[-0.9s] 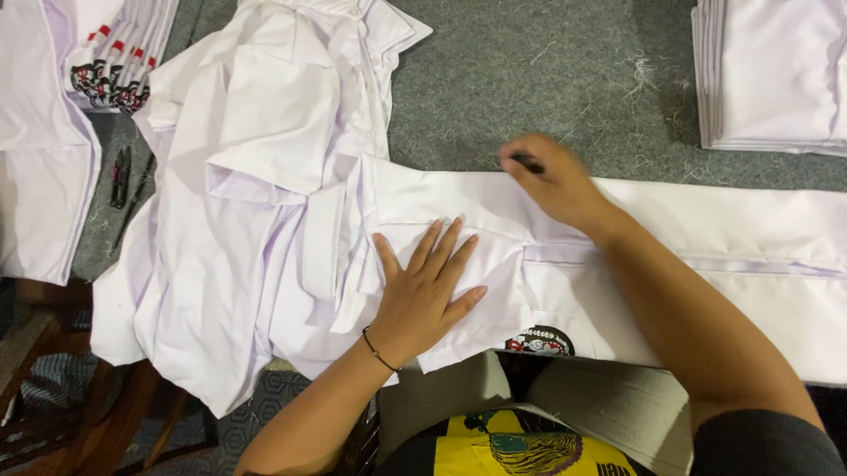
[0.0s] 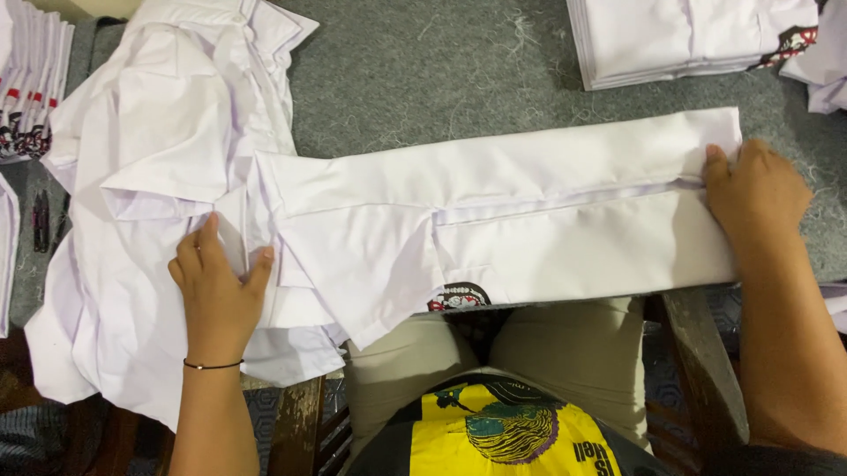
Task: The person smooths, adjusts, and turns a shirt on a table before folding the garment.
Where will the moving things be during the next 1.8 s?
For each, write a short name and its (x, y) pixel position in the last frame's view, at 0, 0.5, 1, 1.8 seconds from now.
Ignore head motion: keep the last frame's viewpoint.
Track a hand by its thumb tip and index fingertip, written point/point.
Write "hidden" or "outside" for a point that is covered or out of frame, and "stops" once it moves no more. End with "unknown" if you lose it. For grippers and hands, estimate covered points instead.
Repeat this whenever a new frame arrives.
partly folded white shirt with a logo patch: (496, 222) (573, 211) stops
left hand: (266, 254)/(209, 217) (343, 241)/(297, 203) (458, 208)/(427, 159) (411, 190)/(358, 153)
right hand: (717, 147)/(747, 165) (809, 119)/(837, 131) (480, 196)/(486, 148) (745, 137)/(794, 107)

